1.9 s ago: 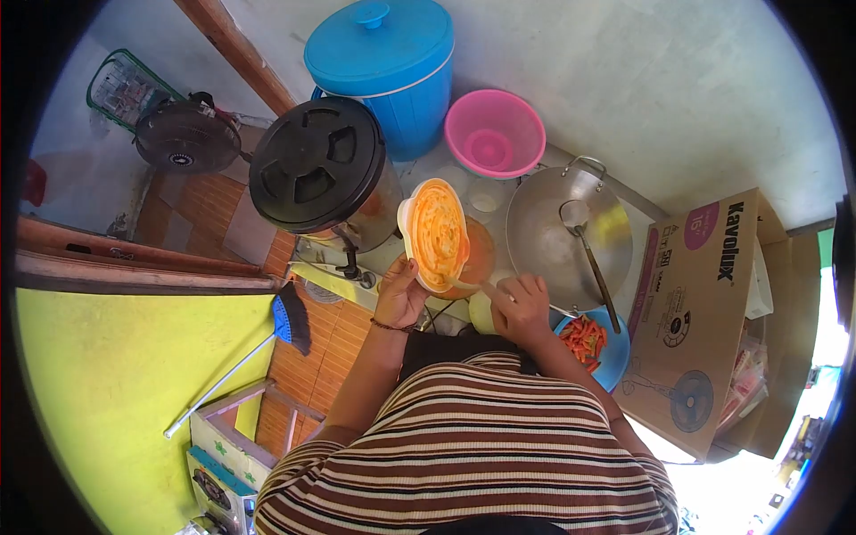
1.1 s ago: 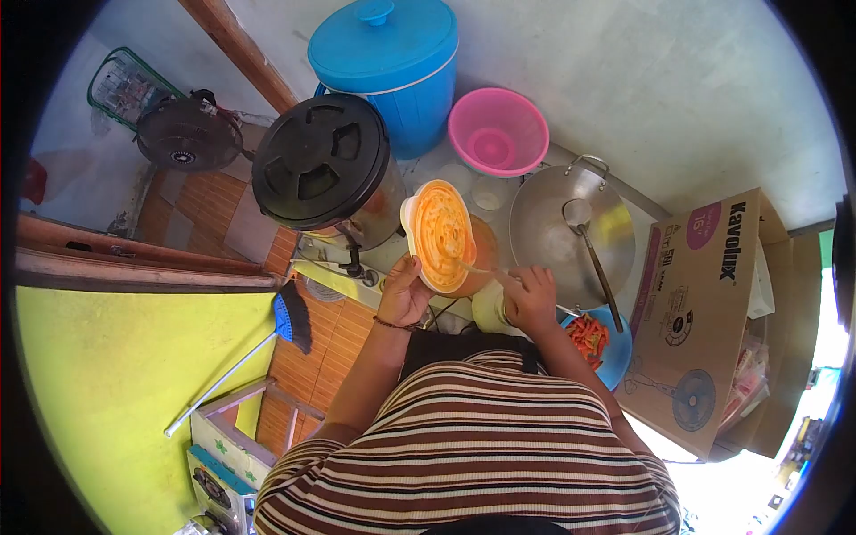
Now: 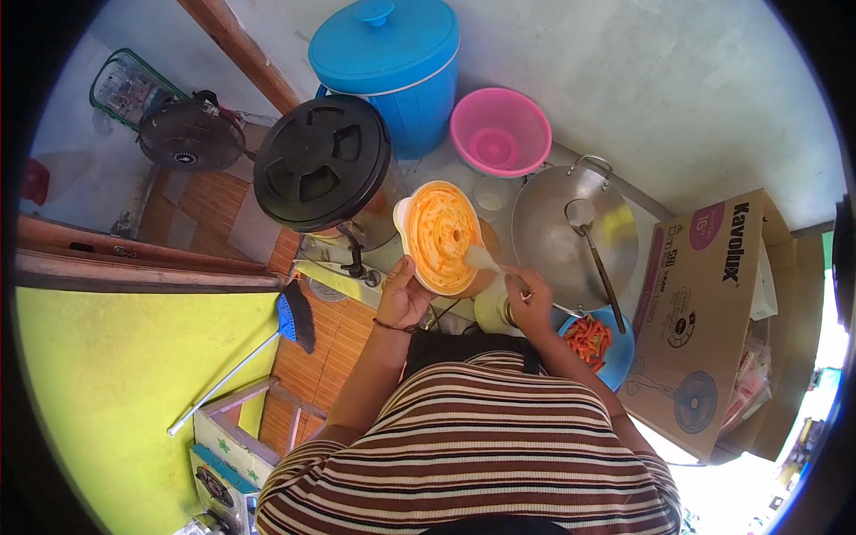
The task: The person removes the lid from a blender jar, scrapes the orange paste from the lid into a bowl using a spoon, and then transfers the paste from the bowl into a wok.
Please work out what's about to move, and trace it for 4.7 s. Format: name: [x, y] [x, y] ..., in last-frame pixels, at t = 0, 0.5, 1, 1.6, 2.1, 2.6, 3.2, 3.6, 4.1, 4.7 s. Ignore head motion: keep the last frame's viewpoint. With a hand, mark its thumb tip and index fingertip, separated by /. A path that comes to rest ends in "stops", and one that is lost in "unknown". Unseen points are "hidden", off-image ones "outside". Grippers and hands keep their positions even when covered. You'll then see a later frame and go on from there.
white chopper lid coated in orange paste: [441, 238] [440, 239] [437, 239] [436, 236] [440, 237] [449, 244] [453, 248] [458, 252] stops
left hand: [404, 257]/[426, 245] [402, 262]/[421, 245] [398, 259]/[419, 243] [397, 258]/[417, 240] [396, 256]/[419, 241] [404, 260]/[428, 245] [409, 266]/[432, 255] [416, 269]/[437, 262] [421, 271]/[440, 259] [425, 273]/[442, 262]

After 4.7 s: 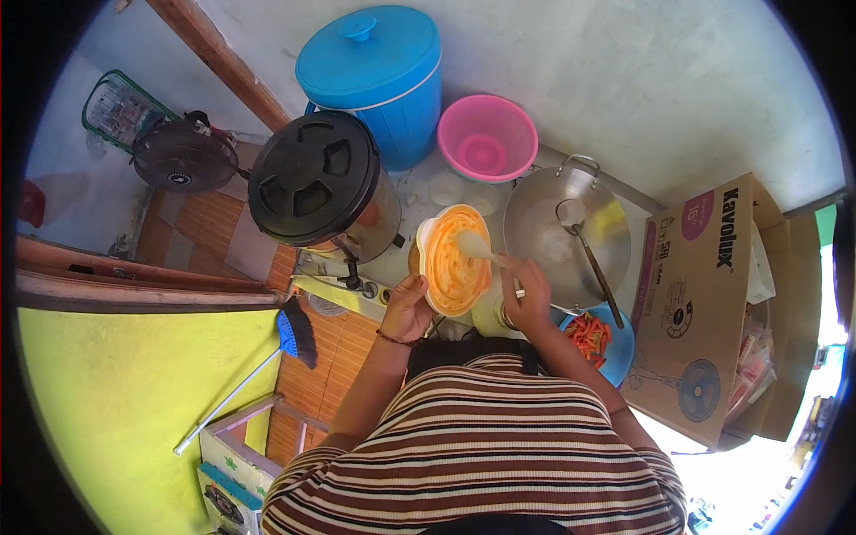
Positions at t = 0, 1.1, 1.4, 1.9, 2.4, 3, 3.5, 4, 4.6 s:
white chopper lid coated in orange paste: [455, 259] [448, 252] [444, 250] [445, 254] [447, 254] [444, 254] [437, 254] stops
white plastic spoon: [486, 253] [494, 256] [488, 264] [488, 264] [482, 272] [480, 278] [476, 277] [481, 266] [481, 271]
left hand: [421, 280]/[437, 269] [418, 279]/[428, 264] [416, 278]/[426, 260] [424, 286]/[427, 267] [428, 290]/[429, 268] [421, 286]/[427, 266] [416, 285]/[422, 267] stops
right hand: [506, 274]/[502, 260] [509, 275]/[505, 260] [504, 281]/[499, 267] [504, 283]/[497, 268] [500, 288]/[492, 276] [499, 293]/[491, 280] [493, 293]/[486, 278] [496, 289]/[490, 271] [499, 290]/[493, 275]

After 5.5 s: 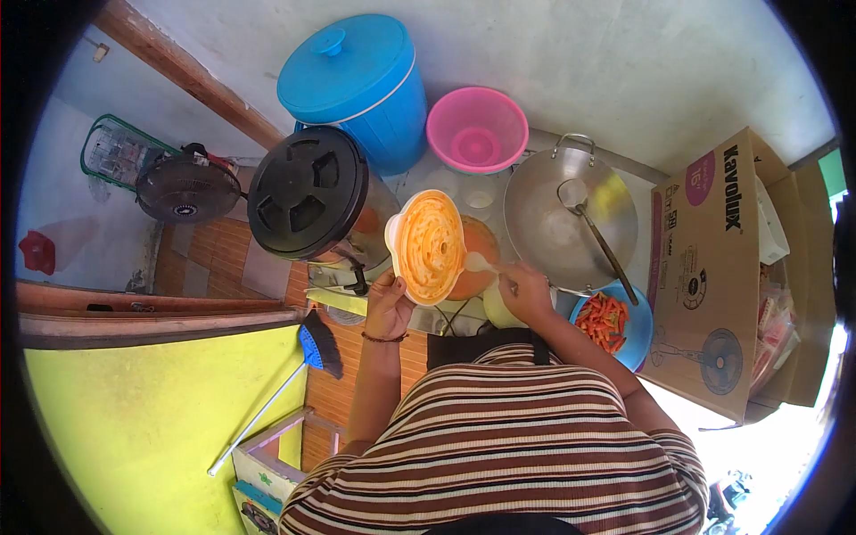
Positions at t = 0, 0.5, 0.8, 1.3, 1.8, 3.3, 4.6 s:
white plastic spoon: [486, 266] [483, 265] [480, 268] [479, 265] [483, 265] [487, 252] [494, 242]
left hand: [399, 280]/[410, 259] [400, 279]/[409, 259] [400, 278]/[409, 258] [415, 285]/[418, 264] [431, 295]/[428, 273] [410, 282]/[418, 265] [432, 293]/[425, 272]
right hand: [504, 279]/[497, 266] [502, 281]/[494, 266] [500, 282]/[493, 268] [495, 282]/[488, 266] [496, 280]/[490, 266] [504, 270]/[497, 254] [513, 261]/[508, 246]

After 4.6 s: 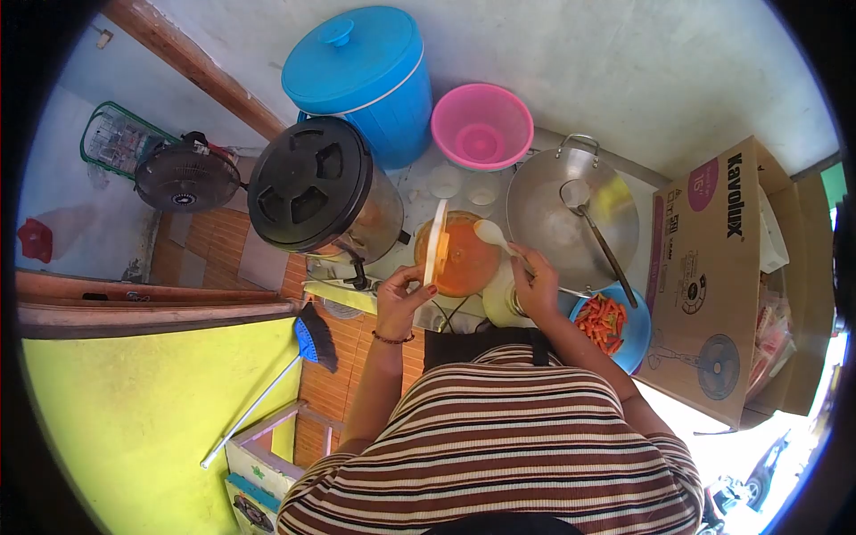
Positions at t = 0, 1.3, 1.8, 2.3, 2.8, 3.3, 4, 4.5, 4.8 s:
white chopper lid coated in orange paste: [436, 243] [551, 193] [593, 215] [575, 202] [560, 210] [557, 217] [478, 173] [458, 166] [457, 168]
white plastic spoon: [499, 241] [612, 216] [629, 239] [595, 248] [583, 267] [599, 247] [539, 182] [524, 185] [521, 197]
left hand: [435, 290]/[429, 269] [533, 221]/[536, 206] [582, 245]/[579, 229] [567, 231]/[564, 217] [555, 220]/[553, 216] [533, 225]/[537, 224] [440, 196]/[445, 193] [421, 186]/[423, 186] [415, 187]/[419, 192]
right hand: [517, 261]/[512, 245] [614, 241]/[618, 228] [627, 261]/[629, 252] [602, 261]/[603, 251] [592, 271]/[590, 266] [606, 264]/[607, 255] [555, 207]/[552, 193] [539, 207]/[535, 194] [536, 218]/[533, 205]

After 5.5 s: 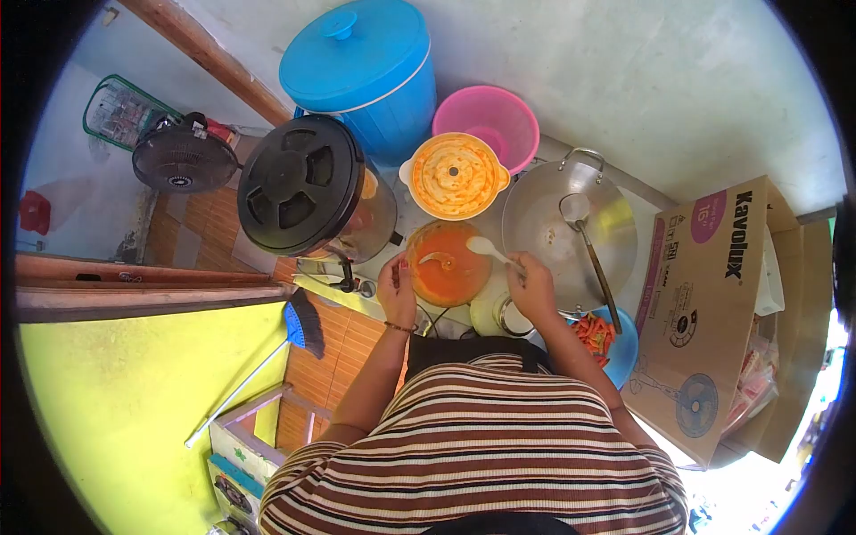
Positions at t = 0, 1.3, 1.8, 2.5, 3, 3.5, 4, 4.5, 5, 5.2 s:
white plastic spoon: [492, 251] [484, 269] [493, 261] stops
left hand: [403, 263]/[403, 253] [437, 277]/[436, 268] [449, 265]/[444, 265] [446, 261]/[444, 263] [448, 262]/[444, 266] [449, 267]/[447, 265] [450, 266]/[447, 264] [446, 263]/[444, 262] [448, 261]/[440, 255] [449, 262]/[438, 255]
right hand: [510, 267]/[510, 258] [502, 286]/[503, 275] [512, 281]/[513, 270] stops

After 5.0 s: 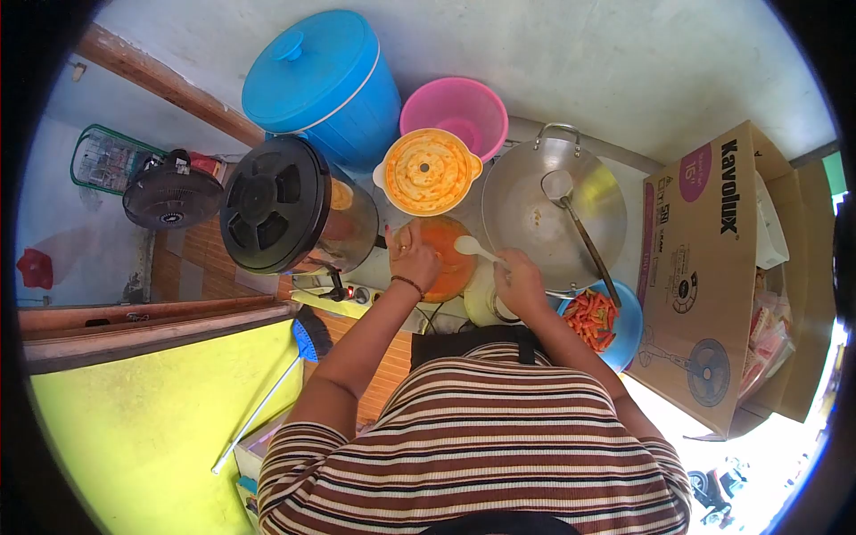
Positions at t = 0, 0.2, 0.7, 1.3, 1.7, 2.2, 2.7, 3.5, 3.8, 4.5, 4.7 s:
white plastic spoon: [477, 250] [478, 250] [479, 248] [470, 251] [443, 244] [435, 246] [436, 247] [446, 249] [455, 248] [471, 244] [488, 236]
chopper blade assembly: hidden hidden hidden hidden hidden hidden hidden [427, 247] [431, 242] [444, 235] [463, 225]
left hand: [433, 257]/[425, 252] [434, 257]/[423, 253] [438, 253]/[429, 252] [435, 257]/[428, 254] [436, 258]/[429, 254] [436, 262]/[429, 257] [438, 261]/[430, 256] [452, 257]/[426, 254] [439, 254]/[428, 246] [439, 244]/[439, 236] [457, 239]/[456, 232]
right hand: [499, 266]/[500, 255] [499, 266]/[500, 255] [500, 265]/[501, 254] [488, 270]/[490, 266] [462, 253]/[462, 250] [453, 252]/[454, 249] [453, 252]/[454, 249] [467, 256]/[465, 253] [477, 255]/[470, 249] [493, 251]/[486, 246] [510, 246]/[504, 239]

